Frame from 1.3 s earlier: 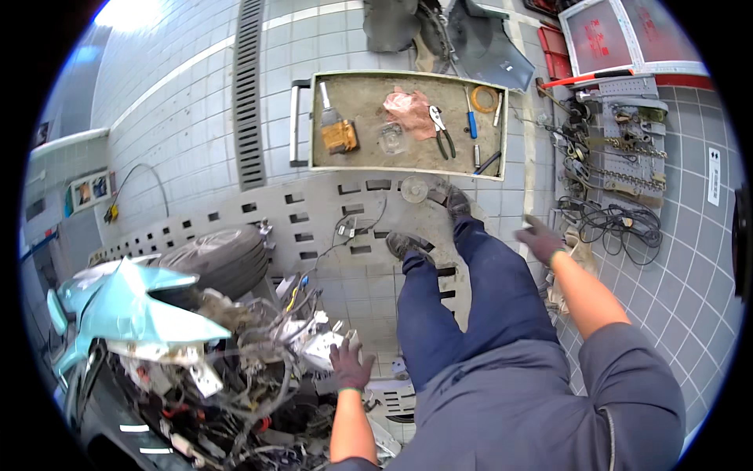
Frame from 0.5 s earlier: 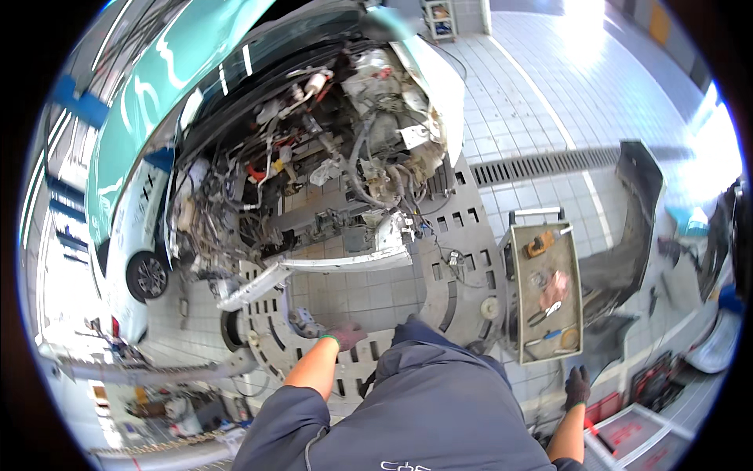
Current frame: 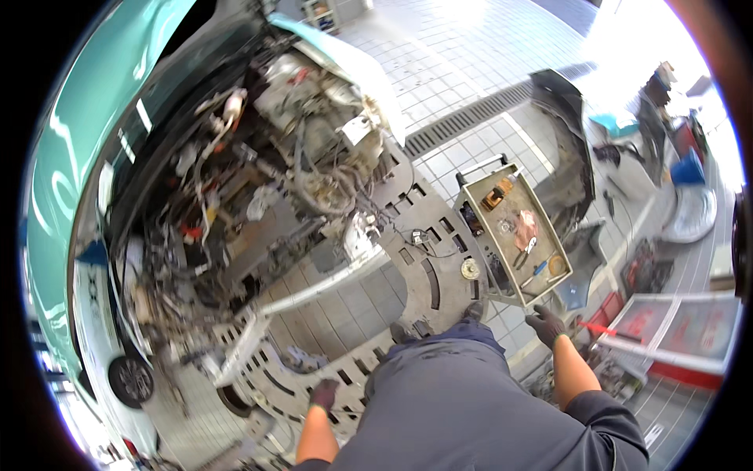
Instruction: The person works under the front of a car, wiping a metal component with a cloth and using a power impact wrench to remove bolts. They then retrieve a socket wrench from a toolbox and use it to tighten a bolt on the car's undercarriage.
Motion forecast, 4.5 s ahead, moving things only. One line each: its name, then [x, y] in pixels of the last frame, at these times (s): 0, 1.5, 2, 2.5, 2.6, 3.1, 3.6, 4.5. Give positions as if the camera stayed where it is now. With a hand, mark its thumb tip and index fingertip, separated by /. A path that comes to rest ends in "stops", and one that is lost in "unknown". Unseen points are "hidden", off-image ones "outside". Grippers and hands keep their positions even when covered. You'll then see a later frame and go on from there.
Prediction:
left hand: [337, 381]/[335, 380] [503, 315]/[500, 303] [582, 283]/[584, 275] [576, 324]/[579, 322] [582, 305]/[585, 301] [573, 269]/[571, 263] [589, 225]/[586, 220] [567, 202]/[560, 201]
right hand: [528, 320]/[537, 308] [448, 456]/[443, 458] outside [517, 392]/[513, 394] [550, 389]/[547, 393] [610, 326]/[610, 327] [620, 298]/[619, 300] [627, 243]/[627, 247]

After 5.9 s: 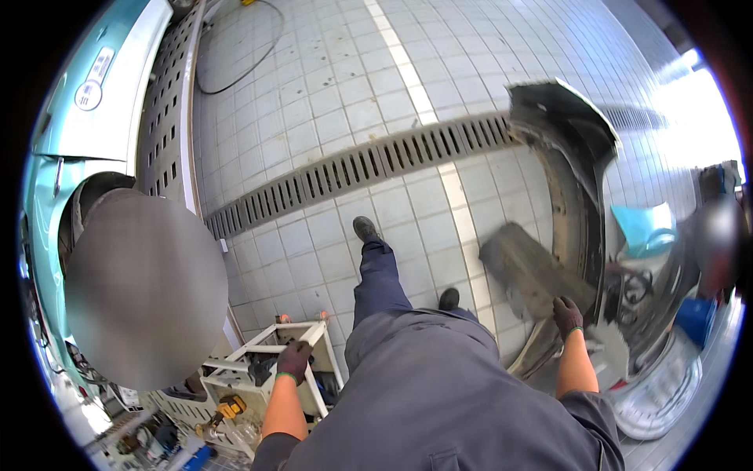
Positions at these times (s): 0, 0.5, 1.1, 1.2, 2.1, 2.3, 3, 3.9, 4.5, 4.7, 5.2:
left hand: [313, 348]/[309, 347] [233, 184]/[234, 189] [232, 148]/[237, 152] [235, 136]/[241, 141] [216, 23]/[220, 26] [217, 25]/[221, 28] outside outside outside outside outside
right hand: [556, 300]/[556, 297] [444, 165]/[457, 168] outside outside outside outside outside outside outside outside outside

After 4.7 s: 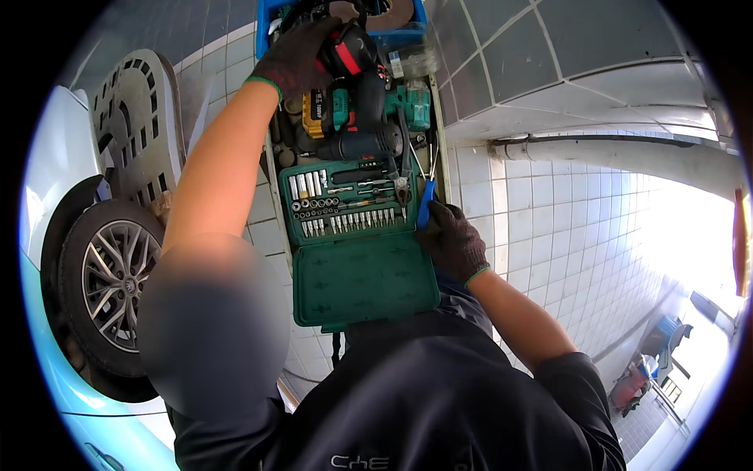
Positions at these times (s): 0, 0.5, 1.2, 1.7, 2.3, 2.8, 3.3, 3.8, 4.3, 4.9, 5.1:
red and black earmuffs: [344, 49] [343, 91] [401, 221] [405, 216] [435, 199] [355, 60] [371, 54] stops
blue-handled screwdriver: [426, 200] [421, 216] stops
dark-handled pliers: [402, 177] [402, 177] [402, 177] [402, 177] [402, 177] [402, 177] [402, 177] [402, 177] [402, 177] [402, 177] [407, 157]
left hand: [329, 72]/[345, 22] [321, 121]/[348, 53] [303, 309]/[292, 209] [314, 301]/[260, 222] [367, 272]/[418, 235] [257, 200]/[234, 154] [296, 272]/[287, 259] [308, 230]/[302, 223] [312, 234]/[308, 222] [363, 196]/[353, 189] [378, 191]/[366, 182]
right hand: [419, 238]/[433, 203] [382, 142]/[391, 107] [447, 248]/[416, 198] [479, 294]/[470, 145] [526, 188]/[441, 161] [368, 27]/[367, 29] [420, 71]/[437, 52] [462, 234]/[461, 222] [446, 233]/[445, 218] [420, 235]/[427, 208] [393, 190]/[416, 151]

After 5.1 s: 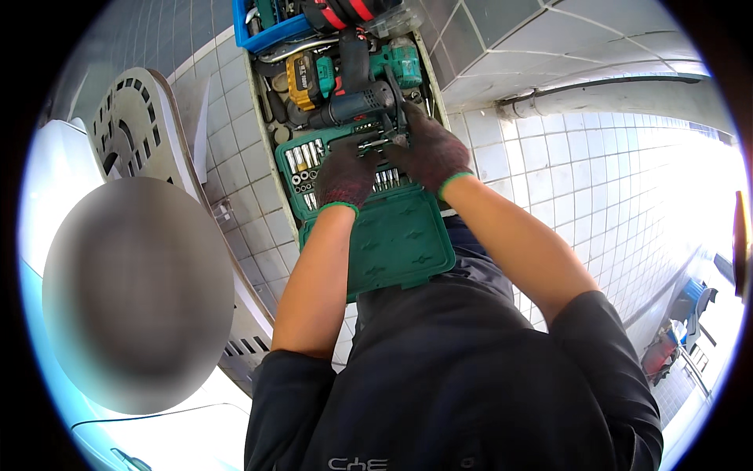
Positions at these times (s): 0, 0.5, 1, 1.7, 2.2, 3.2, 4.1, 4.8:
dark-handled pliers: [398, 112] [396, 93] [407, 106] stops
black-handled socket driver: [353, 141] [353, 141] [353, 141] [350, 139] [462, 134] [454, 173] [457, 179] [444, 221]
chrome deep socket: [311, 155] [311, 155] [311, 155] [311, 155] hidden hidden hidden [398, 246]
short chrome extension bar: [373, 144] [365, 152] [357, 160] [318, 208] [357, 155] [337, 157] stops
left hand: [376, 155]/[364, 148] [367, 148]/[362, 153] [337, 164]/[331, 174] [297, 213]/[291, 220] [336, 155]/[329, 160] [306, 166]/[297, 152] [321, 169]/[317, 160] [410, 255]/[414, 233]
right hand: [390, 149]/[409, 108] [398, 137]/[406, 86] [387, 147]/[385, 127] [378, 136]/[380, 130] [454, 157]/[459, 152] [459, 185]/[440, 170] [458, 178]/[448, 171] [445, 235]/[435, 220]

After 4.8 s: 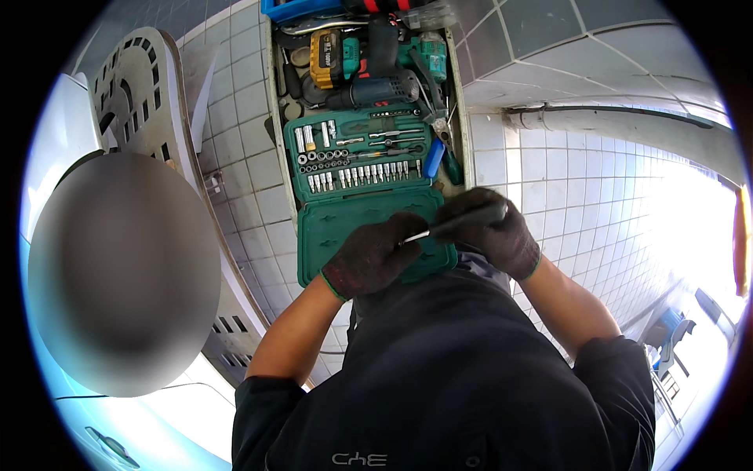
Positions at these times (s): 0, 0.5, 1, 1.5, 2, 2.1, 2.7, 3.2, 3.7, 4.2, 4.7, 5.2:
black-handled socket driver: [461, 221] [473, 218] [495, 216] [540, 201] [554, 188] [555, 187] [540, 143] [537, 154] [489, 168] [424, 202] [386, 241] [410, 175]
ratchet wrench with black grip: [388, 153] [388, 153] [388, 153] hidden hidden hidden [452, 141] [430, 185] [385, 179] [324, 194] [337, 246] [270, 203]
chrome deep socket: [407, 240] [435, 248] [458, 254] [514, 239] [536, 230] [537, 230] [535, 232] [531, 236] hidden hidden hidden [427, 173]
left hand: [415, 251]/[422, 229] [434, 245]/[437, 217] [419, 189]/[422, 170] [428, 154]/[416, 144] [427, 129]/[419, 131] [429, 126]/[421, 128] [432, 183]/[433, 181] [379, 234]/[383, 215] [337, 184]/[337, 154] [295, 172]/[331, 189] [329, 237]/[348, 245] [265, 203]/[286, 212]
right hand: [456, 235]/[447, 219] [467, 230]/[452, 213] [506, 190]/[489, 204] [547, 177]/[524, 182] [558, 164]/[538, 170] [558, 163]/[538, 170] [522, 162]/[508, 141] [501, 188]/[461, 153] [446, 200]/[434, 176] [395, 217]/[391, 186] [361, 248]/[338, 216] [353, 190]/[353, 183]

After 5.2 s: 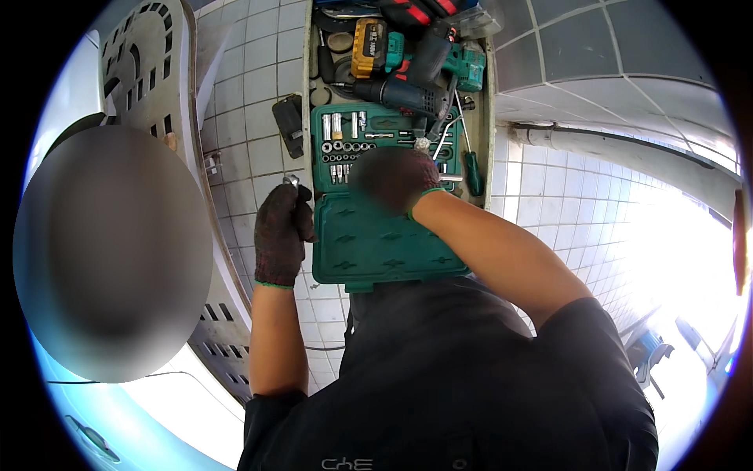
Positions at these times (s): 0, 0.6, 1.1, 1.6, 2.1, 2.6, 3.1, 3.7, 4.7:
black-handled socket driver: [433, 178] [447, 193] [469, 216] [575, 320] [594, 363] hidden hidden [478, 469] outside
ratchet wrench with black grip: [292, 188] [301, 199] [427, 214] [571, 319] [604, 363] [590, 388] [537, 430] [493, 463] outside
chrome deep socket: [452, 178] hidden hidden hidden hidden hidden hidden hidden outside
left hand: [288, 187]/[307, 200] [301, 196]/[316, 209] [425, 193]/[425, 231] [578, 316]/[565, 317] [610, 365]/[598, 364] [604, 383]/[594, 381] [556, 427]/[547, 422] [510, 460]/[502, 458] outside
right hand: [373, 186]/[372, 179] [371, 195]/[375, 179] [463, 234]/[464, 195] [565, 343]/[563, 322] [594, 363]/[597, 356] [585, 387]/[586, 393] [529, 429]/[528, 437] [484, 463]/[484, 470] outside

